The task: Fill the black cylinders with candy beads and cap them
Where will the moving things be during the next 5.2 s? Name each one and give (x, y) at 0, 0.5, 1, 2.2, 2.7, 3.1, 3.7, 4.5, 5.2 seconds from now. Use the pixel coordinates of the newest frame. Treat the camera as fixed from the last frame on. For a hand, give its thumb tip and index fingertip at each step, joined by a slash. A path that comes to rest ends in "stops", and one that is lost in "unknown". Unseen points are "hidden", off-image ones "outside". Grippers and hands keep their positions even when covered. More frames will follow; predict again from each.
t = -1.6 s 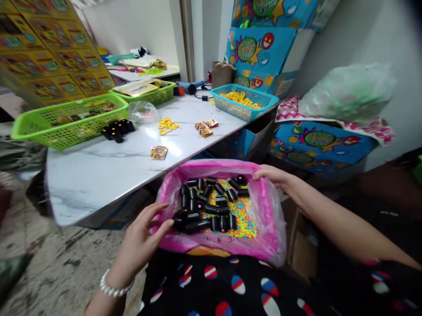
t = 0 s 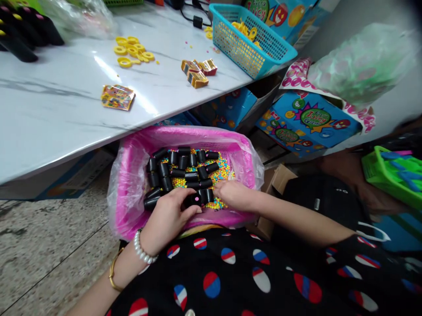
small pink scoop: (222, 189) (212, 190) (214, 188) (214, 188) (217, 187) (205, 190) (213, 188) (212, 205) (219, 188)
black cylinder with pink tip: (193, 200) (199, 198) (198, 197) (39, 114) stops
black cylinder with pink tip: hidden hidden hidden hidden (198, 192) (197, 193) (181, 198) (5, 137) (5, 137)
left hand: (199, 207)/(198, 194) (209, 206)/(207, 191) (204, 203)/(204, 189) unknown
right hand: (220, 195)/(220, 197) (214, 192)/(211, 193) (216, 195)/(210, 198) (214, 194)/(211, 190) (219, 190)/(216, 187) (211, 192)/(207, 193) (217, 190)/(211, 187) (215, 207)/(209, 205) (218, 194)/(215, 187)

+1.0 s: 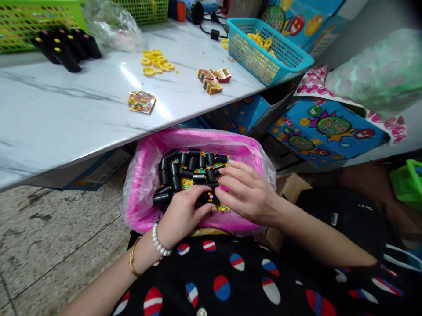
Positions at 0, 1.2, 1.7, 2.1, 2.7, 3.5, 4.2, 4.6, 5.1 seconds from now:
small pink scoop: (224, 189) (223, 190) (226, 189) (215, 191) (222, 190) (220, 207) (228, 190) (219, 193) (223, 191)
black cylinder with pink tip: (207, 197) (81, 115) stops
black cylinder with pink tip: hidden hidden (208, 193) (206, 194) (192, 196) (59, 132) stops
right hand: (225, 196)/(219, 198) (223, 196)/(221, 191) (229, 192)/(225, 189) (220, 193)/(217, 194) (226, 192)/(220, 189) (223, 209)/(218, 206) (228, 196)/(225, 189) (222, 196)/(217, 193) (223, 197)/(219, 191)

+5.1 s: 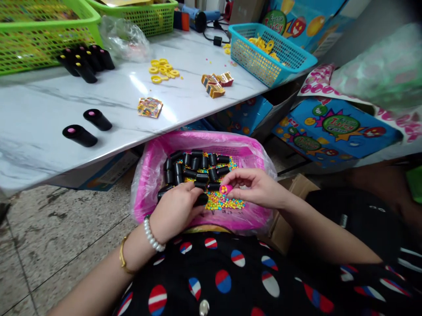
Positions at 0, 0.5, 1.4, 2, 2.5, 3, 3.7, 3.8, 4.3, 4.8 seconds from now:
small pink scoop: (226, 189) (222, 186) (213, 180) (225, 192) (218, 200) (210, 209) (214, 204) (214, 204) (217, 201) (215, 182)
black cylinder with yellow tip: (200, 199) (204, 189) (204, 190) (180, 197) (7, 146) (53, 138) stops
left hand: (206, 208)/(206, 196) (211, 196)/(211, 181) (210, 197)/(210, 182) (187, 204)/(186, 189) (32, 150)/(3, 137) (131, 194)/(129, 182) (170, 200)/(173, 189) (168, 200)/(172, 189) (169, 197)/(173, 188) (205, 190)/(203, 174)
right hand: (227, 195)/(222, 189) (224, 189)/(219, 186) (222, 188)/(215, 187) (229, 194)/(224, 194) (228, 199)/(225, 206) (211, 213)/(206, 209) (220, 196)/(218, 197) (212, 202)/(212, 204) (220, 207)/(214, 200) (217, 189)/(212, 184)

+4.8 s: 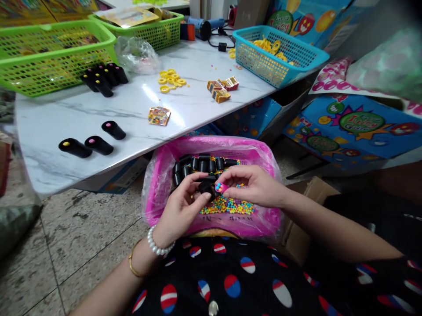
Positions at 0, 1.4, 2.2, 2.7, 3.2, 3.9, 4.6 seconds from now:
small pink scoop: (222, 187) (218, 183) (213, 213) (213, 204) (228, 186) (225, 187) (222, 186)
black cylinder with yellow tip: (206, 187) (209, 193) (63, 168) (67, 164) stops
left hand: (211, 195)/(209, 178) (214, 204)/(213, 187) (68, 171)/(51, 167) (197, 214)/(195, 210) (208, 195)/(211, 188) (215, 200)/(223, 186) (212, 200)/(217, 184)
right hand: (223, 194)/(219, 189) (221, 194)/(212, 194) (215, 210)/(213, 214) (216, 212)/(212, 205) (229, 195)/(228, 189) (231, 184)/(223, 186) (227, 185)/(219, 185)

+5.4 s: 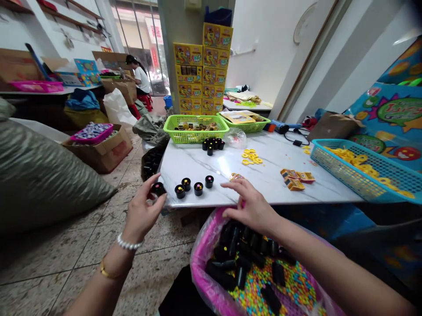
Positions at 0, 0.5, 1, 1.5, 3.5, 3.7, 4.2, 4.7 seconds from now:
small pink scoop: hidden hidden hidden hidden (290, 269) (307, 282) (300, 278) hidden
black cylinder with pink tip: (209, 182) (209, 183) (205, 186) (219, 155) hidden hidden hidden hidden
black cylinder with pink tip: (198, 189) (199, 189) (198, 187) (214, 155) hidden hidden hidden hidden
black cylinder with yellow tip: (186, 184) (186, 184) (186, 184) (202, 152) hidden hidden hidden hidden
black cylinder with pink tip: (158, 189) (171, 180) hidden hidden hidden hidden hidden hidden
left hand: (165, 194)/(159, 176) (173, 188)/(174, 169) (190, 190)/(194, 178) (205, 156)/(205, 151) (265, 267)/(266, 264) (293, 300)/(285, 281) (270, 288)/(275, 288) (254, 288)/(262, 277)
right hand: (226, 212)/(221, 187) (200, 200)/(195, 181) (198, 193)/(194, 184) (213, 158)/(212, 153) (292, 274)/(282, 265) (308, 283)/(299, 275) (305, 276)/(300, 277) (259, 294)/(255, 293)

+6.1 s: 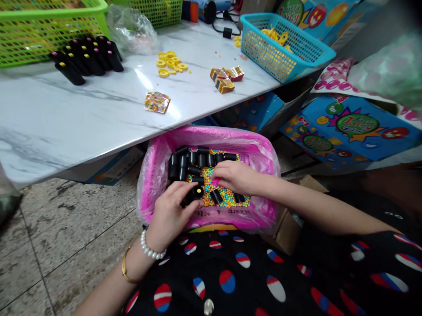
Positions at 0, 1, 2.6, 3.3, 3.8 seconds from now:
small pink scoop: (215, 182) (212, 186) (225, 181) (220, 182) (215, 183)
black cylinder with yellow tip: (194, 193) (197, 195) (99, 119) stops
black cylinder with pink tip: hidden hidden hidden (192, 195) (206, 190)
right hand: (215, 182)/(211, 183) (215, 187)/(208, 187) (226, 176)/(226, 179) (211, 200)/(210, 202) (217, 185)/(212, 184)

